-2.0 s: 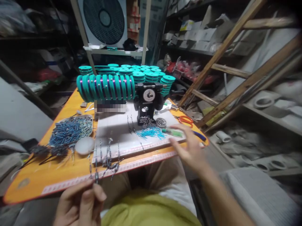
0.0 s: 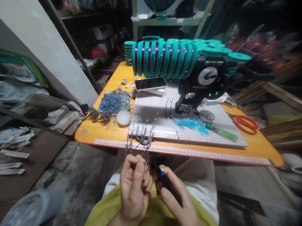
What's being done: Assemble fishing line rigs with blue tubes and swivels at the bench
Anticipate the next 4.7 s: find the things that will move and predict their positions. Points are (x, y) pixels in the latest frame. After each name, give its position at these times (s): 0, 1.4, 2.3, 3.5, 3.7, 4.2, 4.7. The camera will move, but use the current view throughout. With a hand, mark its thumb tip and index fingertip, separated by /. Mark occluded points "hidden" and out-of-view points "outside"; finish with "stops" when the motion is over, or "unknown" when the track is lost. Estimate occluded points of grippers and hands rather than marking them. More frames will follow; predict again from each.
blue-handled pliers: (163, 178) (260, 147) stops
pink-handled needle tool: (149, 193) hidden hidden hidden (164, 175) (156, 175) hidden
fishing line rig with sinker and swivel: (146, 160) (158, 158) (168, 147) (166, 148) (166, 146) (162, 148) (164, 152)
left hand: (142, 161)/(141, 170) (150, 162)/(150, 167) (162, 151)/(164, 153) (159, 145)/(159, 153) (160, 142)/(158, 149) (152, 144)/(156, 148) (159, 153)/(157, 154)
right hand: (161, 187)/(154, 178) (216, 154)/(227, 130) (174, 168)/(160, 132) (183, 150)/(168, 144) (184, 135)/(174, 144) (163, 157)/(160, 149) (164, 160)/(162, 157)

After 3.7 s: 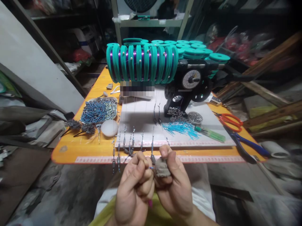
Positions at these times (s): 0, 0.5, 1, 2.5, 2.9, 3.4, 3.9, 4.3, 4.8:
red-handled scissors: (229, 121) (229, 121) (229, 121) (229, 173) (168, 208) (168, 207) (237, 122) (233, 123) (233, 123)
pink-handled needle tool: (150, 202) (141, 204) hidden (144, 209) (145, 208) (146, 207) (147, 206) hidden hidden
fishing line rig with sinker and swivel: (153, 162) (148, 165) (151, 169) (153, 164) (152, 171) (153, 170) (152, 168) (156, 168) (142, 179)
left hand: (145, 159)/(144, 166) (137, 163)/(141, 167) (145, 172)/(143, 172) (147, 172)/(145, 175) (149, 179)/(148, 181) (149, 177)/(149, 179) (149, 177)/(148, 175) (151, 181)/(152, 177) (138, 188)/(138, 191)
right hand: (171, 147)/(162, 157) (150, 175)/(145, 167) (151, 178)/(148, 176) (208, 175)/(203, 163) (164, 202)/(159, 183) (167, 200)/(162, 183) (235, 119)/(234, 115) (178, 165)/(170, 152) (150, 171)/(141, 174)

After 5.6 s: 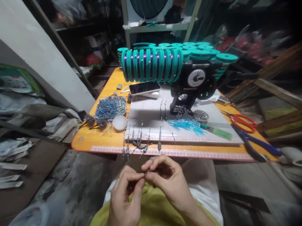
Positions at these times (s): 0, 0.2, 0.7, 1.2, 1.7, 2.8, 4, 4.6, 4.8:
pink-handled needle tool: hidden (130, 191) (132, 200) (143, 183) (144, 176) (148, 185) (140, 171) stops
fishing line rig with sinker and swivel: (147, 171) (147, 173) (148, 178) (149, 173) (150, 170) (156, 177) (154, 163) stops
left hand: (143, 178)/(145, 183) (141, 179)/(143, 184) (147, 185)/(143, 191) (146, 177)/(138, 177) (146, 173)/(141, 174) (148, 184)/(145, 183) (148, 172)/(151, 172) (146, 172)/(152, 170) (149, 170)/(152, 170)
right hand: (143, 181)/(153, 171) (144, 181)/(154, 174) (147, 185)/(156, 177) (149, 178)/(156, 172) (150, 175)/(157, 170) (156, 182)/(162, 173) (159, 166)/(158, 156) (157, 168)/(152, 164) (159, 167)/(154, 165)

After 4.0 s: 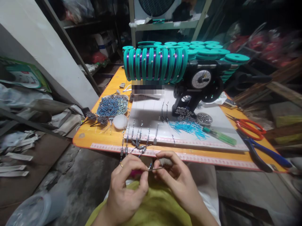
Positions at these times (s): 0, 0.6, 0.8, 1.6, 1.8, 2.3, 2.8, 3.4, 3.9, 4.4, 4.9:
pink-handled needle tool: (137, 172) (137, 172) (135, 171) (135, 176) (134, 178) (100, 160) (92, 143) (98, 136) (93, 140) stops
fishing line rig with sinker and swivel: (151, 165) (152, 168) (152, 166) (154, 166) (158, 163) (161, 162) (161, 161) (161, 160) (159, 153) (157, 154) (155, 172)
left hand: (145, 173)/(148, 174) (143, 173)/(148, 172) (145, 172)/(149, 172) (145, 171)/(150, 175) (144, 171)/(148, 174) (109, 157)/(111, 154) (100, 141)/(102, 138) (103, 138)/(104, 132) (158, 145)/(169, 159) (157, 146)/(166, 165) (152, 159)/(164, 185)
right hand: (156, 168)/(156, 158) (154, 170)/(149, 166) (156, 169)/(151, 167) (157, 167)/(155, 168) (161, 168)/(158, 167) (160, 171)/(157, 167) (160, 170)/(157, 167) (161, 171)/(158, 168) (164, 193)/(154, 183) (163, 118)/(165, 136) (165, 119)/(170, 137)

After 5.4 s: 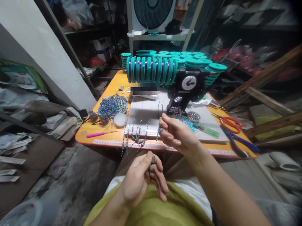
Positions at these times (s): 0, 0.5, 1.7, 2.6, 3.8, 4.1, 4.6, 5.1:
fishing line rig with sinker and swivel: (153, 159) (157, 151) (156, 146) (154, 146) (156, 145) (154, 150) (159, 129) (156, 136)
left hand: (150, 151)/(161, 169) (155, 134)/(164, 132) (159, 130)/(164, 144) (153, 147)/(158, 162) (155, 148)/(157, 162) (153, 147)/(162, 164) (159, 118)/(170, 123) (161, 121)/(167, 131)
right hand: (162, 113)/(166, 127) (162, 113)/(152, 120) (164, 97)/(172, 113) (153, 137)/(153, 142) (155, 145)/(156, 150) (156, 145)/(156, 150) (167, 130)/(164, 131) (162, 96)/(169, 108)

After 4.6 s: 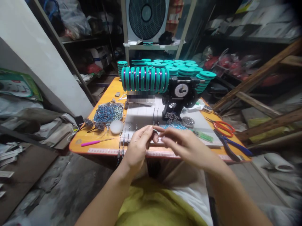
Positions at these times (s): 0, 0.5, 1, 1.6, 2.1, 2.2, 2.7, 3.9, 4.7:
fishing line rig with sinker and swivel: (153, 137) (151, 144) (150, 148) (149, 145) (151, 145) (151, 145) (151, 156) (147, 156) (146, 160)
left hand: (153, 126)/(164, 131) (155, 129)/(161, 138) (153, 140)/(162, 144) (152, 142)/(153, 156) (150, 140)/(159, 152) (151, 140)/(158, 153) (152, 141)/(165, 155) (149, 155)/(156, 173) (148, 154)/(155, 173)
right hand: (160, 137)/(158, 138) (155, 104)/(162, 116) (157, 111)/(152, 120) (149, 140)/(150, 141) (152, 138)/(152, 140) (152, 139)/(152, 141) (154, 136)/(155, 139) (148, 149)/(146, 151) (149, 139)/(148, 142)

